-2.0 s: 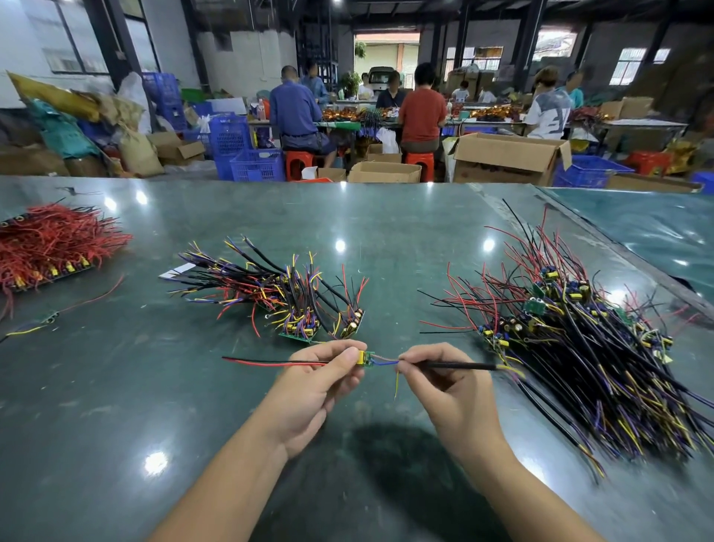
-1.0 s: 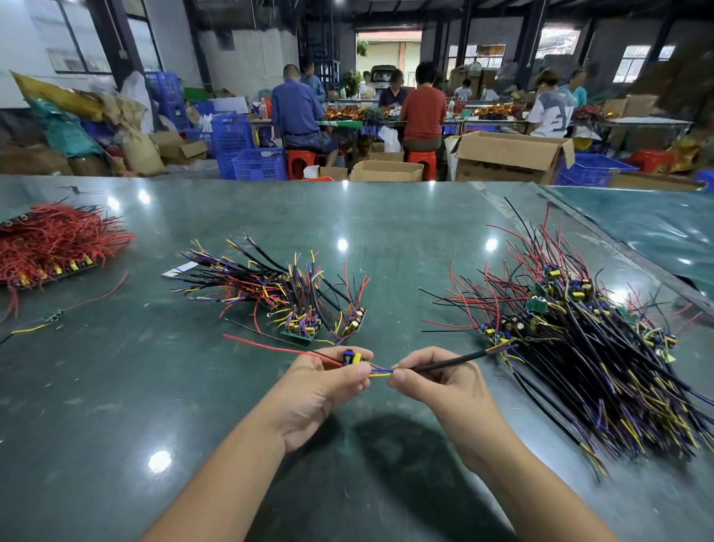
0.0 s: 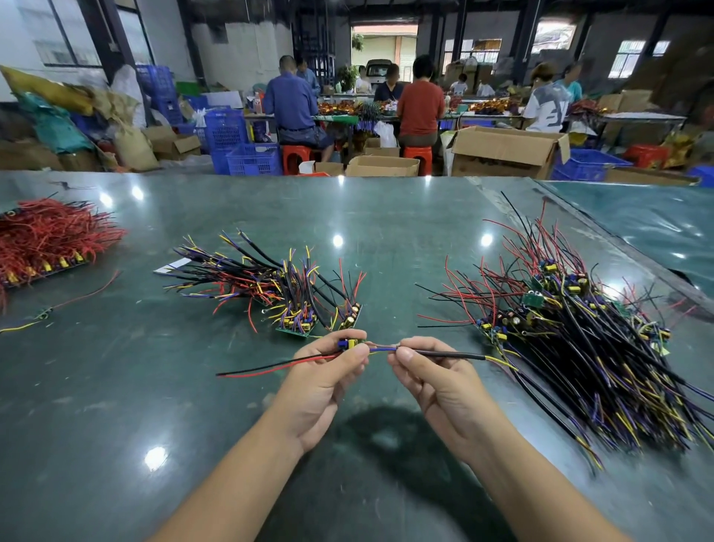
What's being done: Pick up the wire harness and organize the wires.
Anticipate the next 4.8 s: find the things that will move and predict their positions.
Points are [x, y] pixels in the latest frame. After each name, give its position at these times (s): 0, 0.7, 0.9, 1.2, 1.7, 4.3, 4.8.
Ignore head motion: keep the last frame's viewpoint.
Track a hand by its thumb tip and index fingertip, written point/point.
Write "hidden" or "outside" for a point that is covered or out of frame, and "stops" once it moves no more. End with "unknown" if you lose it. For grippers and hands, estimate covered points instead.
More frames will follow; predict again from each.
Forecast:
wire harness with small circuit board: [350, 344] [311, 337] [305, 335] [327, 349] [503, 334] [474, 328] [474, 328]
wire harness with small circuit board: [350, 315] [350, 315] [350, 315] [350, 315] [350, 315] [389, 367] [390, 385]
wire harness with small circuit board: [355, 308] [355, 308] [355, 308] [355, 308] [355, 308] [399, 372] [397, 397]
wire harness with small circuit board: [347, 322] [347, 322] [347, 322] [347, 322] [347, 322] [377, 365] [380, 378]
wire harness with small circuit board: [343, 326] [343, 326] [343, 326] [343, 326] [343, 326] [367, 362] [371, 374]
left hand: [366, 355]/[369, 338] [328, 348]/[332, 333] [320, 347]/[322, 331] [350, 364]/[348, 345] [333, 350]/[332, 321] unknown
right hand: [401, 357]/[403, 347] [458, 317]/[437, 343] [442, 328]/[428, 357] [382, 375]/[381, 338] [515, 343]/[523, 324] [386, 376]/[377, 372] [385, 392]/[388, 400]

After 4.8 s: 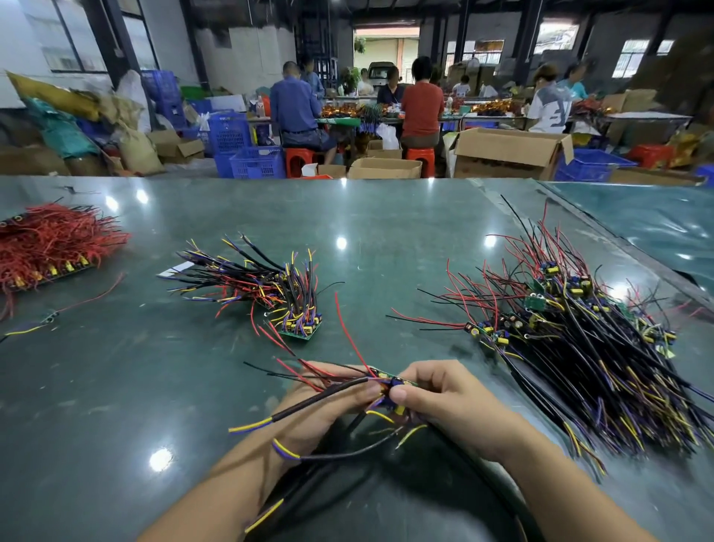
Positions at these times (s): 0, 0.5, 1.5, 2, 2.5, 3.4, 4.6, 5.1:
wire harness with small circuit board: [392, 388] [396, 387] [445, 344] [425, 358] [404, 367] [361, 329] [406, 395] [409, 373]
wire harness with small circuit board: [398, 400] [401, 399] [452, 353] [422, 367] [420, 366] [407, 386] stops
wire harness with small circuit board: [382, 381] [384, 381] [295, 285] [309, 287] hidden hidden hidden hidden
wire harness with small circuit board: [373, 377] [373, 377] [289, 292] [303, 293] hidden hidden hidden hidden
right hand: [387, 395]/[390, 403] [394, 392]/[393, 401] [453, 340]/[449, 345] [421, 366]/[411, 370] [409, 375]/[405, 375] [378, 393]/[390, 343] [402, 414]/[418, 417] [422, 360]/[422, 373]

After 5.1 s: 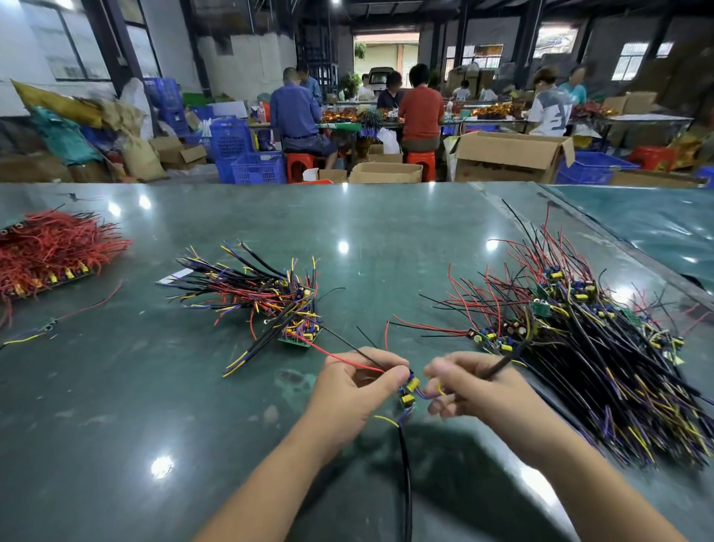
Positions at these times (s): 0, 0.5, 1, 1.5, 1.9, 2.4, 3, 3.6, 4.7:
wire harness with small circuit board: [409, 383] [396, 365] [394, 373] [384, 378] [382, 365] [377, 374] [368, 377] [369, 370] hidden
left hand: [403, 375]/[408, 370] [401, 366]/[404, 360] [385, 364]/[403, 369] [417, 389]/[405, 380] [407, 376]/[397, 364] [406, 384]/[401, 376] [402, 394]/[390, 386] [395, 384]/[391, 374] [388, 374]/[390, 386]
right hand: [423, 371]/[423, 383] [426, 375]/[423, 378] [413, 380]/[426, 378] [424, 369]/[428, 365] [432, 363]/[437, 357] [508, 329]/[470, 335] [534, 320]/[518, 365] [428, 373]/[429, 332] [393, 389]/[403, 382]

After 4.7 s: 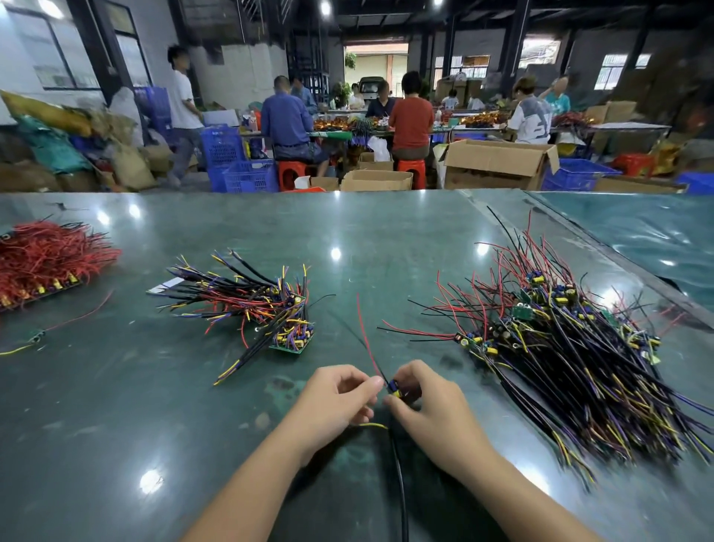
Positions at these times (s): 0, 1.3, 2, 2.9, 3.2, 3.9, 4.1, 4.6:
wire harness with small circuit board: [395, 390] [394, 390] [372, 365] [364, 380] [355, 377] [326, 367] [310, 357] [325, 365]
left hand: [378, 379]/[379, 391] [322, 326]/[347, 330] [369, 365]/[372, 358] [382, 387]/[370, 378] [373, 381]/[359, 370] [341, 375]/[332, 364] [329, 366]/[319, 357] [340, 375]/[331, 362]
right hand: [382, 394]/[392, 387] [387, 405]/[383, 391] [390, 395]/[383, 386] [403, 392]/[405, 413] [396, 385]/[408, 393] [422, 386]/[431, 414] [437, 390]/[432, 419] [440, 381]/[453, 402]

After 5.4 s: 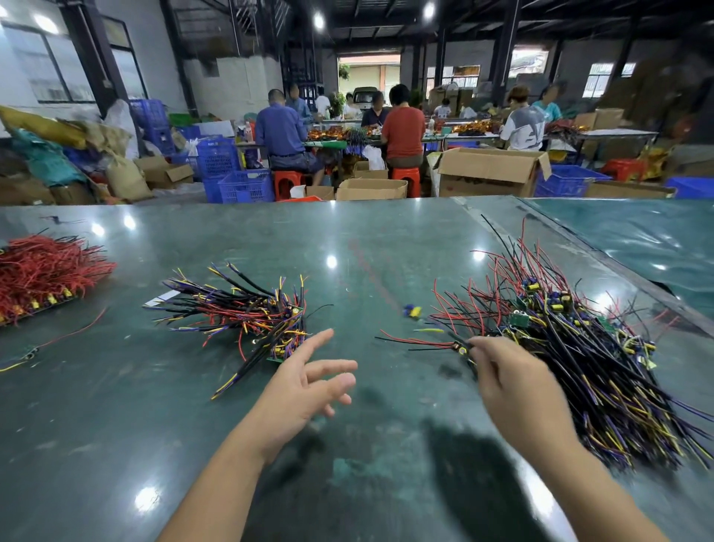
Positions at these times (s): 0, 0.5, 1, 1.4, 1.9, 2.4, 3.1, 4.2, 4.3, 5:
wire harness with small circuit board: [413, 312] [464, 345] [476, 338] [472, 339] [472, 339] hidden hidden hidden hidden hidden
wire harness with small circuit board: hidden hidden hidden hidden [400, 350] [448, 358] [404, 387] [407, 389] [406, 390] [396, 402]
wire harness with small circuit board: hidden hidden hidden hidden [394, 345] [438, 363] [389, 395] [272, 349] [284, 349] [285, 357]
left hand: [353, 378]/[335, 330] [287, 351]/[296, 339] [279, 359]/[291, 347] [277, 356]/[260, 329] [343, 365]/[358, 351] [370, 413]/[400, 416] [398, 395]/[402, 395] [261, 345]/[224, 332] [282, 342]/[263, 315] [382, 386]/[391, 392]
right hand: [476, 354]/[469, 347] [488, 371]/[477, 360] [462, 371]/[466, 338] [458, 377]/[444, 369] [412, 389]/[415, 329] [444, 360]/[444, 357] [398, 391]/[390, 394] [407, 388]/[392, 382] [407, 389]/[391, 384] [386, 410]/[391, 408]

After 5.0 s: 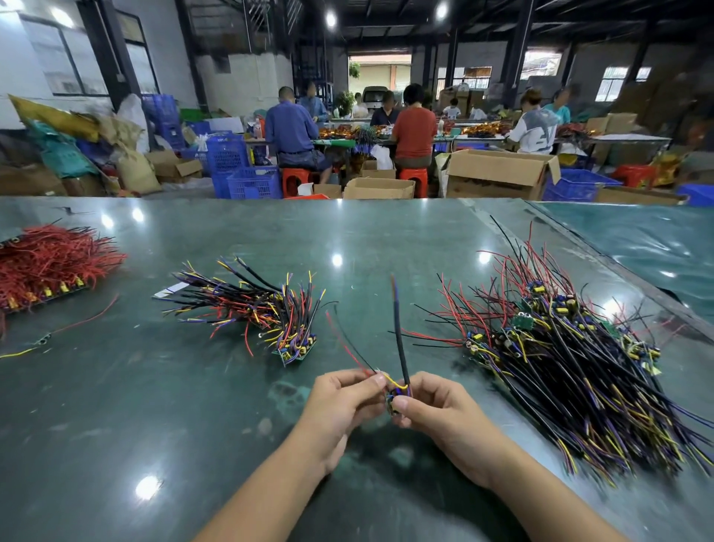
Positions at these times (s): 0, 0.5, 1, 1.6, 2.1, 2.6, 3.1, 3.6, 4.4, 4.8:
wire harness with small circuit board: [398, 399] [392, 411] [403, 396] [379, 379] [377, 378] [373, 371] [388, 378] [373, 371] [368, 371] [361, 372]
left hand: [386, 382]/[394, 388] [330, 348]/[330, 346] [358, 352]/[359, 355] [374, 365]/[383, 374] [377, 367]/[378, 365] [367, 359]/[372, 358] [382, 370]/[396, 368] [390, 380]/[387, 365] [378, 380]/[381, 367] [370, 380]/[372, 367]
right hand: [389, 406]/[394, 404] [388, 418]/[394, 418] [398, 402]/[388, 393] [392, 396]/[391, 398] [399, 390]/[401, 387] [404, 401]/[405, 389] [417, 379]/[425, 379] [423, 376]/[426, 371] [467, 347]/[463, 337] [501, 344]/[487, 346]

